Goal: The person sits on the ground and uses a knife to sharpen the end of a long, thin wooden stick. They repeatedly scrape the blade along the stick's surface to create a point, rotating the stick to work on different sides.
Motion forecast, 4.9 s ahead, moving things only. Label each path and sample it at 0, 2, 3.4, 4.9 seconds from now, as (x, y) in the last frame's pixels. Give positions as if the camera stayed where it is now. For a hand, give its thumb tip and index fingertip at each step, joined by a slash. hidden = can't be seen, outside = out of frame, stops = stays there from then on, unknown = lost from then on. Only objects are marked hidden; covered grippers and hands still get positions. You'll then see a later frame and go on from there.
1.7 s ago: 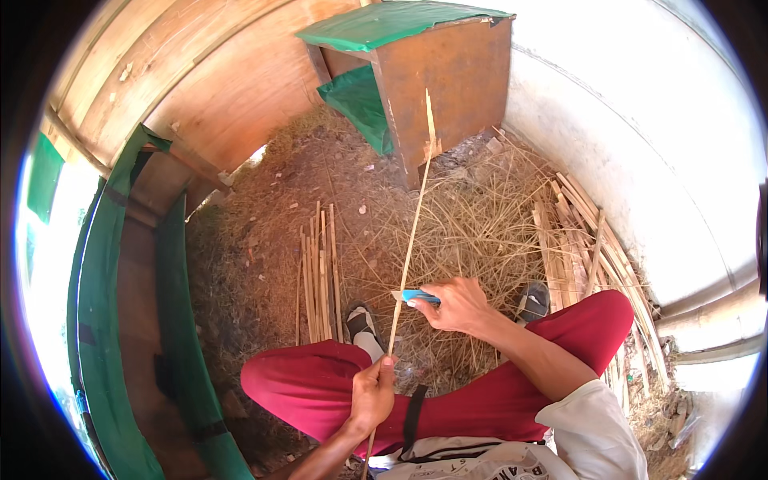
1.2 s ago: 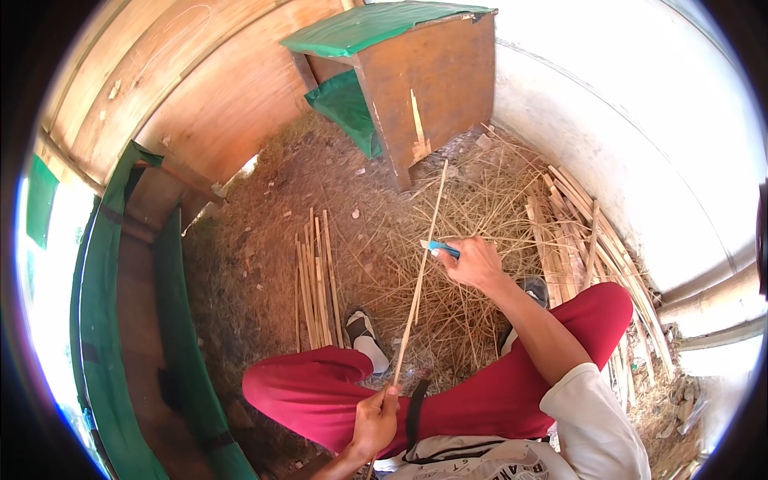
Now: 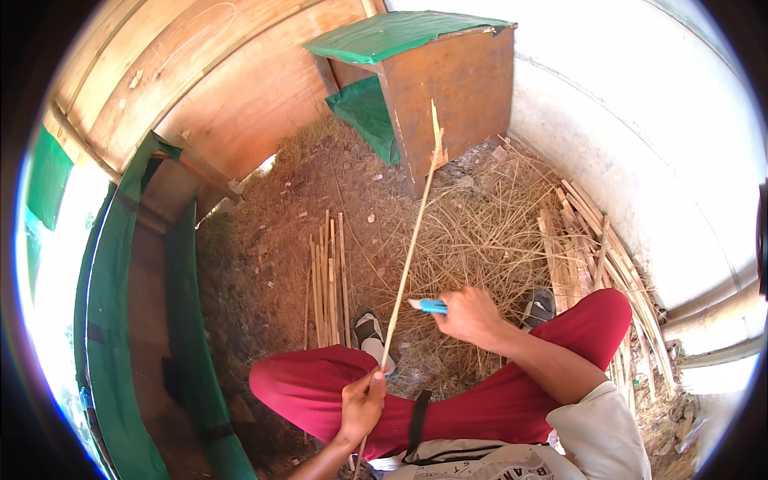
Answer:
long thin bamboo stick: (401, 292) (380, 320) (412, 318) (366, 338)
blue utility knife: (444, 307) (455, 274) (447, 298) (480, 258)
left hand: (380, 374)/(389, 371) (357, 392)/(374, 397) (408, 371)/(401, 368) (312, 441)/(306, 438)
right hand: (443, 310)/(446, 309) (459, 285)/(459, 282) (446, 297)/(450, 300) (480, 262)/(488, 263)

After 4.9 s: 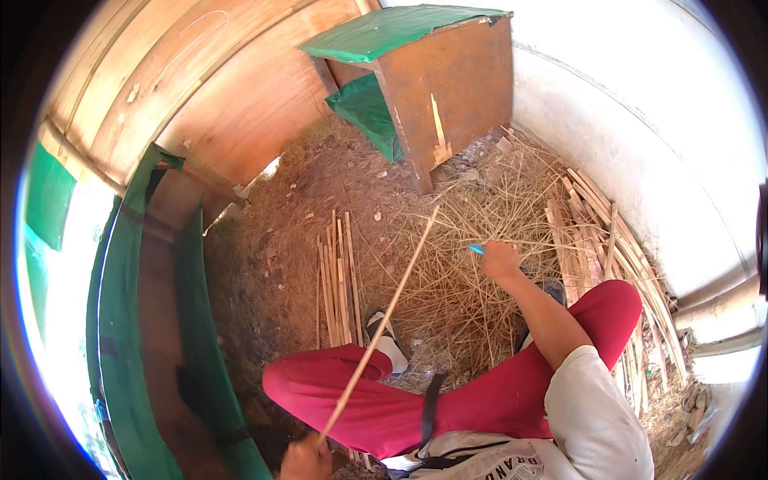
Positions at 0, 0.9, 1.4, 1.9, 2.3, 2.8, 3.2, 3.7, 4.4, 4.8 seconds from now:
long thin bamboo stick: (376, 338) (428, 260) (476, 232) (427, 211) (521, 178) (504, 202) (470, 202) (435, 258) (441, 261) (422, 273)
blue utility knife: (487, 252) (485, 241) (509, 222) (507, 212) (529, 208) (526, 211) (500, 225) (499, 229) (493, 226) (455, 283)
left hand: (326, 443)/(320, 440) (360, 288)/(350, 279) (265, 365)/(256, 365) (297, 422)/(311, 400) (300, 418)/(298, 419) (388, 339)/(357, 315) (413, 277)/(401, 262) (367, 359)/(354, 345) (398, 361)/(413, 373) (402, 344)/(413, 367)
right hand: (488, 256)/(496, 257) (484, 245)/(477, 234) (510, 226)/(508, 219) (487, 225)/(496, 213) (503, 192)/(499, 197) (499, 191)/(502, 203) (479, 207)/(468, 201) (477, 211)/(470, 210) (462, 227)/(464, 226) (454, 282)/(459, 283)

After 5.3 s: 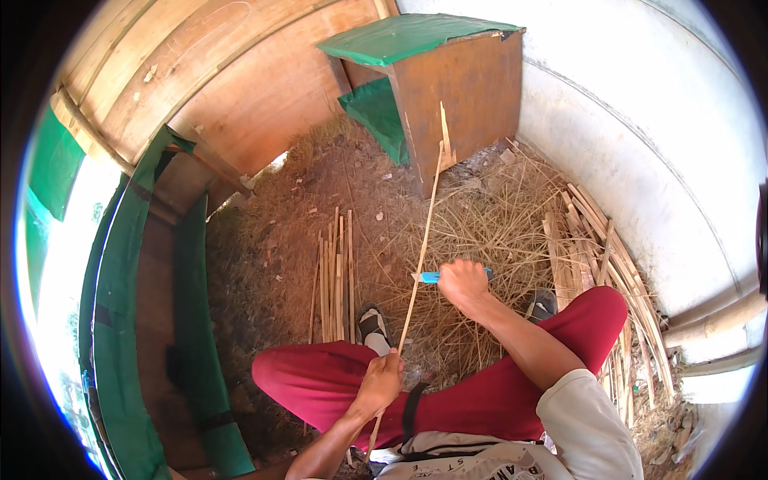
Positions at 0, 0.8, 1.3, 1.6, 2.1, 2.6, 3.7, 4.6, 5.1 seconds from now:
long thin bamboo stick: (414, 294) (413, 313) (417, 286) (385, 267) (416, 271) (425, 297) (420, 344) (376, 353) (376, 305)
blue utility knife: (452, 276) (457, 271) (466, 262) (453, 266) (449, 290) (464, 269) (508, 243) (527, 252) (446, 264)
left hand: (393, 351)/(401, 376) (392, 350)/(397, 371) (388, 349)/(388, 351) (370, 340)/(380, 344) (397, 329)/(404, 344) (411, 344)/(417, 358) (366, 420)/(368, 439) (334, 452)/(333, 461) (347, 383)/(355, 398)
right hand: (449, 276)/(454, 280) (453, 275)/(456, 277) (459, 272)/(460, 270) (447, 273)/(447, 272) (445, 294)/(448, 294) (458, 267)/(462, 270) (503, 239)/(504, 242) (516, 252)/(520, 252) (429, 269)/(444, 282)

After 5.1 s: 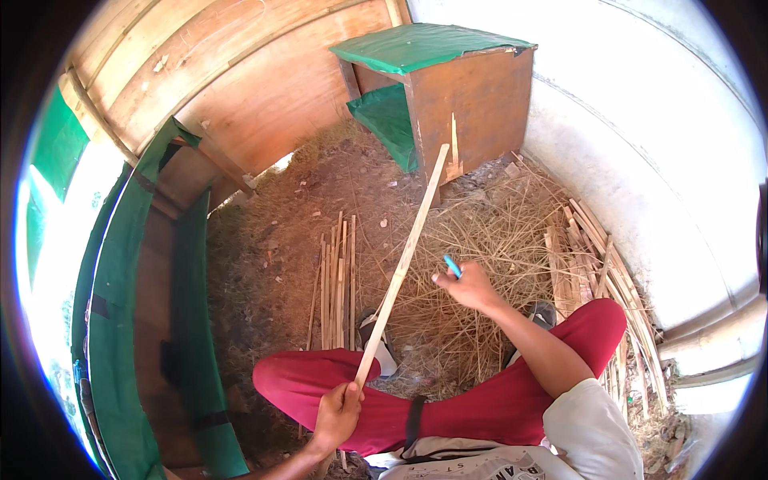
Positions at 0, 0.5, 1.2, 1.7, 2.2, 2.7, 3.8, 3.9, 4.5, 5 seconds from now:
long thin bamboo stick: (385, 310) (417, 302) (428, 276) (425, 263) (426, 266) (428, 292) (369, 225) (389, 209) (448, 170) (454, 168)
blue utility knife: (457, 271) (453, 292) (463, 288) (459, 288) (459, 289) (460, 289) (470, 430) stops
left hand: (353, 386)/(360, 401) (387, 362)/(400, 385) (407, 348)/(405, 361) (406, 354)/(399, 357) (407, 352)/(403, 359) (405, 350)/(410, 376) (352, 218)/(339, 218) (378, 201)/(366, 202) (451, 162)/(442, 154) (458, 157)/(448, 148)
right hand: (438, 276)/(452, 289) (442, 294)/(451, 294) (453, 294)/(457, 291) (453, 293)/(456, 291) (451, 293)/(453, 291) (455, 297)/(459, 294) (616, 360)/(614, 358) (602, 370)/(597, 370) (546, 417)/(546, 423) (546, 424)/(548, 430)

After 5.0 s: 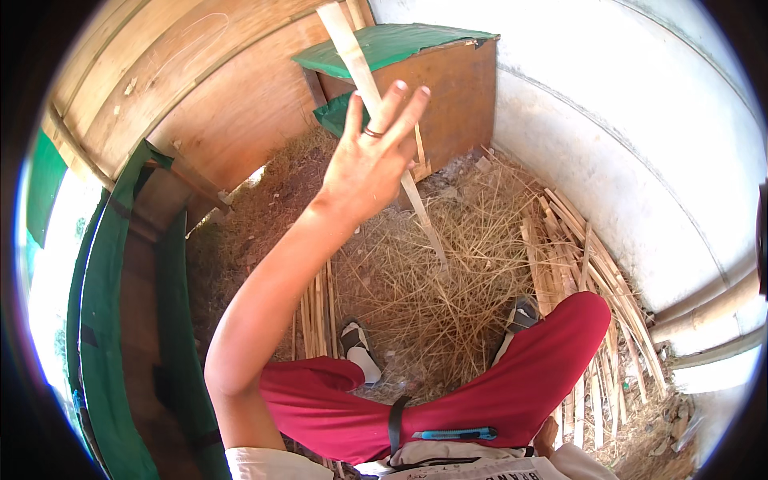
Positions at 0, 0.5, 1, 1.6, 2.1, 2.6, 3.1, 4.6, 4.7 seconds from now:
long thin bamboo stick: (402, 172) (415, 171) (381, 180) (382, 172) (396, 168) (424, 167) (413, 162) (408, 171) (411, 169)
machete with dark handle: hidden hidden hidden hidden (640, 327) (481, 223) (451, 238) (447, 214) (446, 227)
left hand: (406, 160)/(394, 153) (420, 172)/(410, 166) (419, 130)/(351, 111) (340, 84)/(361, 78) (369, 65)/(399, 95) (412, 62)/(433, 97) (381, 60)/(411, 96) (379, 58)/(406, 91) (380, 55)/(408, 89)
right hand: (541, 417)/(543, 422) (539, 439)/(534, 442) (546, 436)/(541, 442) (552, 444)/(546, 453) (636, 367)/(626, 385) (501, 247)/(516, 260) (456, 243)/(467, 258) (448, 247)/(456, 264) (448, 255)/(456, 270)

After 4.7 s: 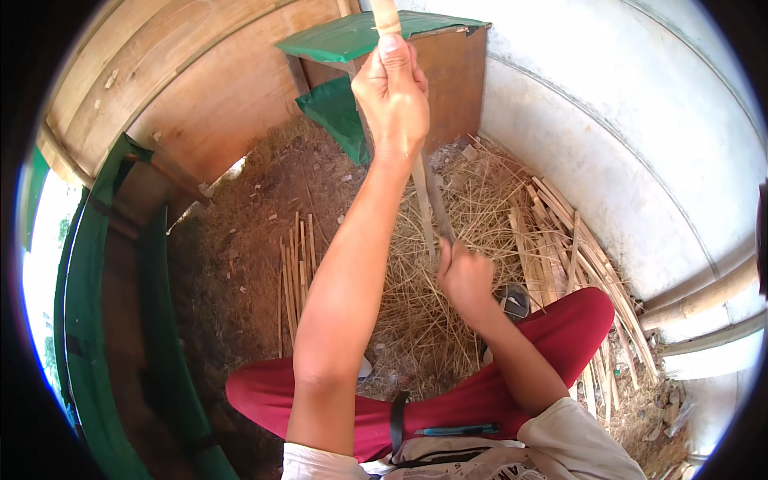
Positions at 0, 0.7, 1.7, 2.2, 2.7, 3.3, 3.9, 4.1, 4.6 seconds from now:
long thin bamboo stick: (414, 154) (402, 151) (408, 147) (398, 135) (427, 129) (426, 135) (430, 148) stops
machete with dark handle: (440, 216) (441, 236) (453, 278) (452, 245) (454, 214) (448, 207) (445, 211) (447, 198) (443, 202)
left hand: (386, 31)/(411, 69) (361, 31)/(386, 65) (369, 23)/(391, 60) (342, 30)/(376, 54) (413, 22)/(426, 56) (407, 22)/(418, 66) (407, 28)/(423, 74) stops
right hand: (443, 245)/(451, 260) (449, 259)/(456, 271) (459, 296)/(469, 305) (461, 267)/(470, 284) (467, 246)/(473, 262) (459, 238)/(465, 254) (450, 237)/(456, 252) (455, 223)/(457, 238) (447, 224)/(453, 240)

